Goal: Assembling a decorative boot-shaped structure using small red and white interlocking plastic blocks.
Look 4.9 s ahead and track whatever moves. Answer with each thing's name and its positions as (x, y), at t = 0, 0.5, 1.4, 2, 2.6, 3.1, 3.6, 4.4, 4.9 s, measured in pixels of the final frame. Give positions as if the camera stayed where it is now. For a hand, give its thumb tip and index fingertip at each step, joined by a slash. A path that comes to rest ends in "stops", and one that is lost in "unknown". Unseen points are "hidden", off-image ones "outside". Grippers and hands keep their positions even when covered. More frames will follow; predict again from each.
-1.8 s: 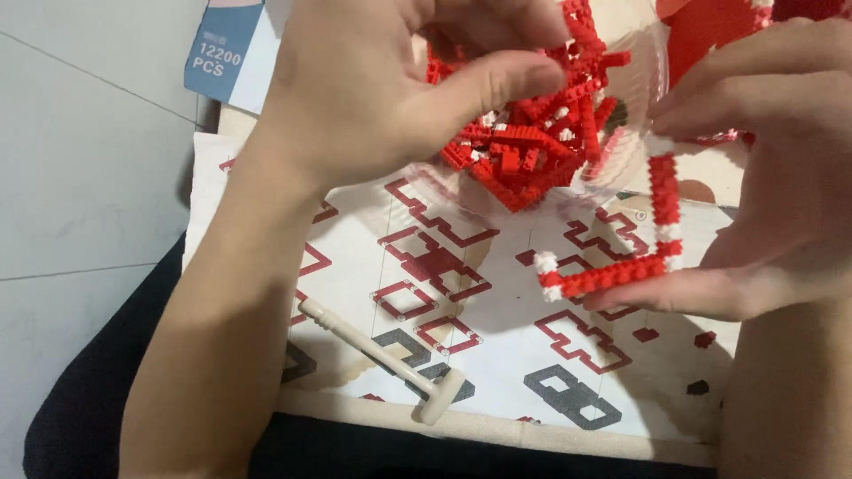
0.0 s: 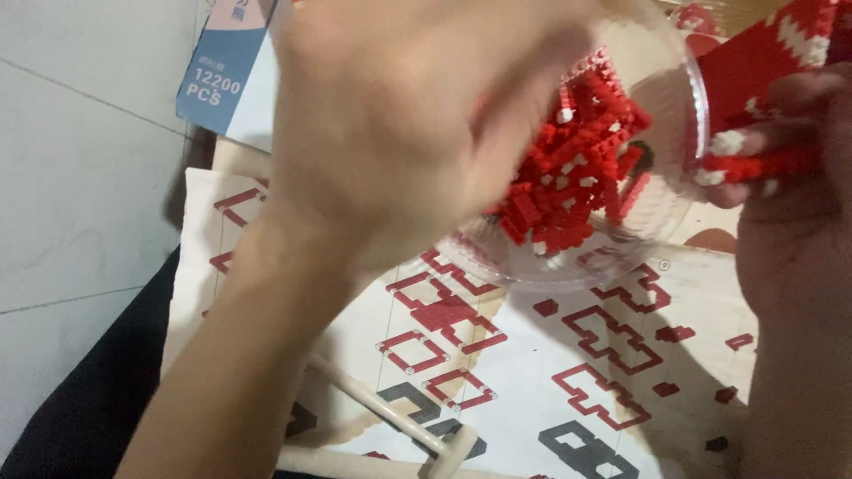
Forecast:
red and white block frame: (769, 162) (746, 125) (677, 221) (662, 225) (663, 214) (679, 191) (664, 196) outside outside
short red block piece: hidden hidden (746, 171) (734, 179) (729, 173) (696, 148) (676, 157) hidden hidden
left hand: (556, 79)/(577, 119) (499, 203)/(506, 228) (721, 167)/(761, 141) (716, 181)/(749, 145) (704, 175)/(743, 140) (692, 158)/(754, 116) (691, 150)/(698, 158) (543, 223)/(524, 212) (536, 185)/(542, 222)
right hand: (843, 104)/(796, 100) (777, 96)/(770, 32) (705, 208)/(703, 131) (698, 209)/(711, 144) (687, 205)/(705, 141) (681, 187)/(690, 149) (680, 178)/(679, 131) outside outside

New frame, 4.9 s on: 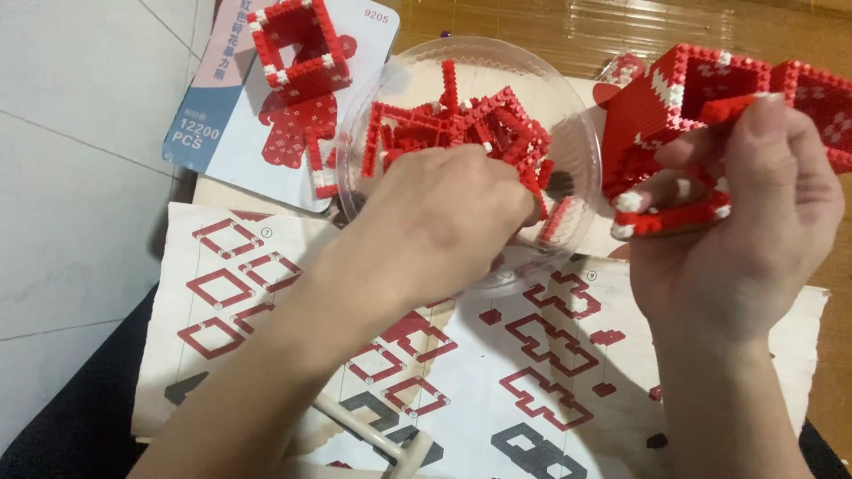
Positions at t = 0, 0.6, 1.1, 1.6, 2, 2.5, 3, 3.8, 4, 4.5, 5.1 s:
red and white block frame: (699, 180) (634, 183) (654, 180) (648, 171) (638, 176) (617, 189) (601, 226) (583, 228) (584, 227) (578, 226) (572, 235)
red block strip: hidden hidden hidden hidden hidden (528, 175) (547, 173) (552, 181) (565, 179) (562, 193) (563, 201)
left hand: (475, 210)/(483, 242) (494, 122)/(512, 105) (468, 141)/(497, 131) (472, 206)/(494, 208) (454, 239)/(481, 260) (539, 182)/(547, 165) (530, 197)/(542, 148) (539, 199)/(551, 163) (538, 200)/(550, 169) (537, 204)/(550, 187) (544, 202)/(551, 179)
right hand: (757, 112)/(726, 135) (667, 150)/(650, 145) (682, 133)/(687, 130) (684, 123)/(682, 90) (709, 122)/(674, 104) (668, 143)/(637, 139) (659, 181)/(613, 155) (644, 191)/(606, 161) (630, 196)/(606, 162) (589, 213)/(617, 175) (582, 217)/(611, 178)

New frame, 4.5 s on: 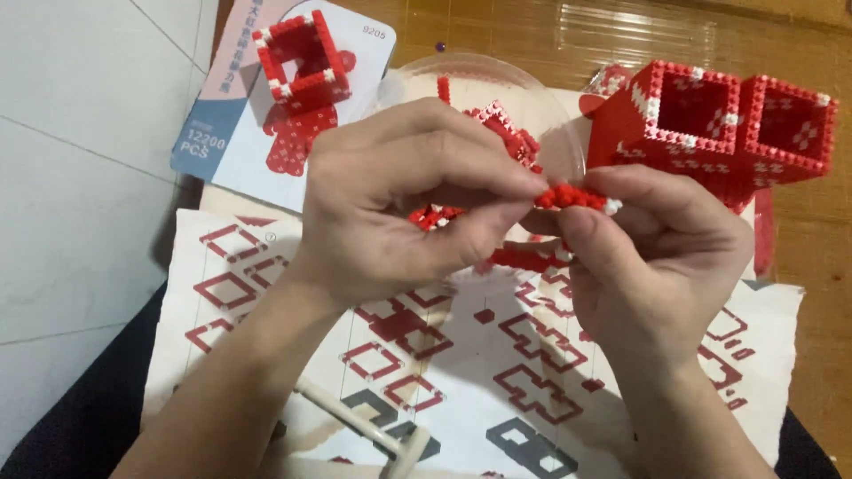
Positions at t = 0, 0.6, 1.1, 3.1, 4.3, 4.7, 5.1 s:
red and white block frame: (562, 230) (555, 238) (556, 237) (613, 213) (587, 179) (575, 174) (579, 178)
red block strip: (543, 200) (544, 206) (543, 206) hidden hidden (521, 145) (520, 172)
left hand: (521, 209)/(533, 194) (527, 207)/(533, 186) (529, 207)/(533, 188) (518, 242)/(514, 226) (498, 231)/(491, 224) (515, 233)/(508, 224) (498, 246)/(503, 224)
right hand: (571, 217)/(596, 183) (566, 221)/(592, 186) (564, 219)/(588, 184) (570, 301)/(649, 130) (559, 220)/(597, 156) (525, 256)/(645, 134) (535, 255)/(657, 138)

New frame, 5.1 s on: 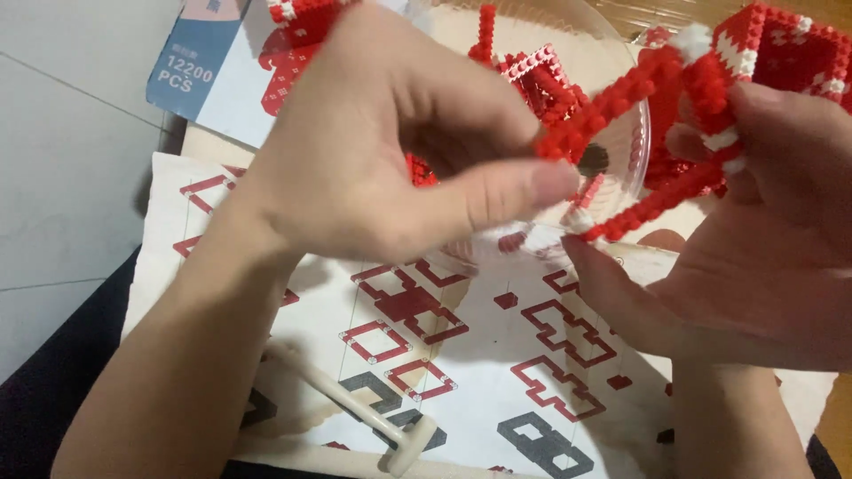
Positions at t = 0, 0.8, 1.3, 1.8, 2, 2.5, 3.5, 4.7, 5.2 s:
red and white block frame: (659, 140) (720, 139) (752, 139) (682, 208) (656, 205) (670, 206) (702, 246) (680, 237) (709, 219)
short red block strip: hidden hidden hidden (577, 164) (595, 189) (626, 184) hidden hidden hidden
left hand: (549, 222)/(558, 194) (444, 210)/(485, 203) (501, 148)/(530, 142) (566, 171)/(588, 130) (581, 190)/(610, 155) (568, 227)/(575, 189) (611, 279)/(623, 241) (631, 215)/(656, 205) (590, 197)/(607, 189)
right hand: (573, 234)/(773, 92) (657, 193)/(671, 192) (846, 202)/(738, 198) (688, 180)/(626, 160) (642, 205)/(611, 147) (706, 189)/(660, 144) (683, 244)/(656, 198) (665, 230)/(639, 183) unknown

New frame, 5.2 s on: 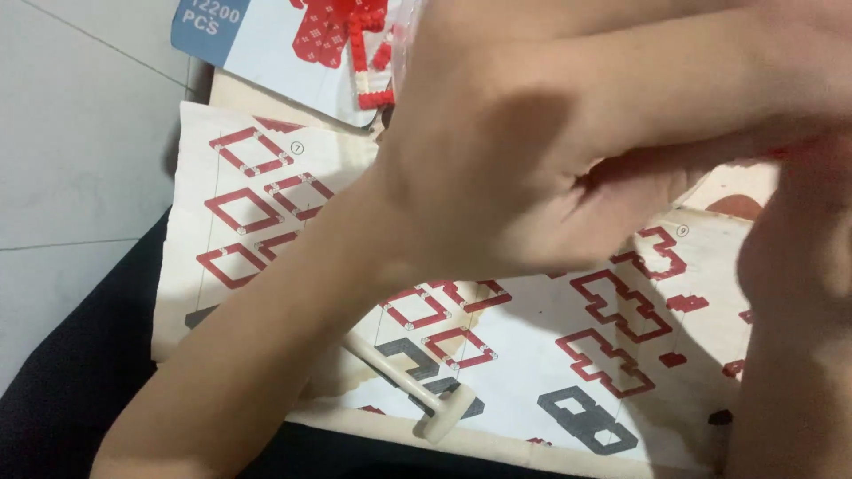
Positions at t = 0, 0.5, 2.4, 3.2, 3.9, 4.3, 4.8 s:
red and white block frame: (844, 176) outside outside (806, 117) (819, 142) (814, 158) (799, 162)
red block strip: hidden hidden (841, 88) (781, 78) (803, 89) (804, 94) (786, 101)
short red block strip: hidden (738, 130) (763, 183) (713, 158) (717, 158) (716, 162) (703, 163)
left hand: (691, 147)/(722, 134) (778, 128)/(815, 123) (493, 151)/(509, 178) (817, 95)/outside (759, 101)/(841, 59) (783, 110)/(835, 70) (790, 118)/(834, 72)

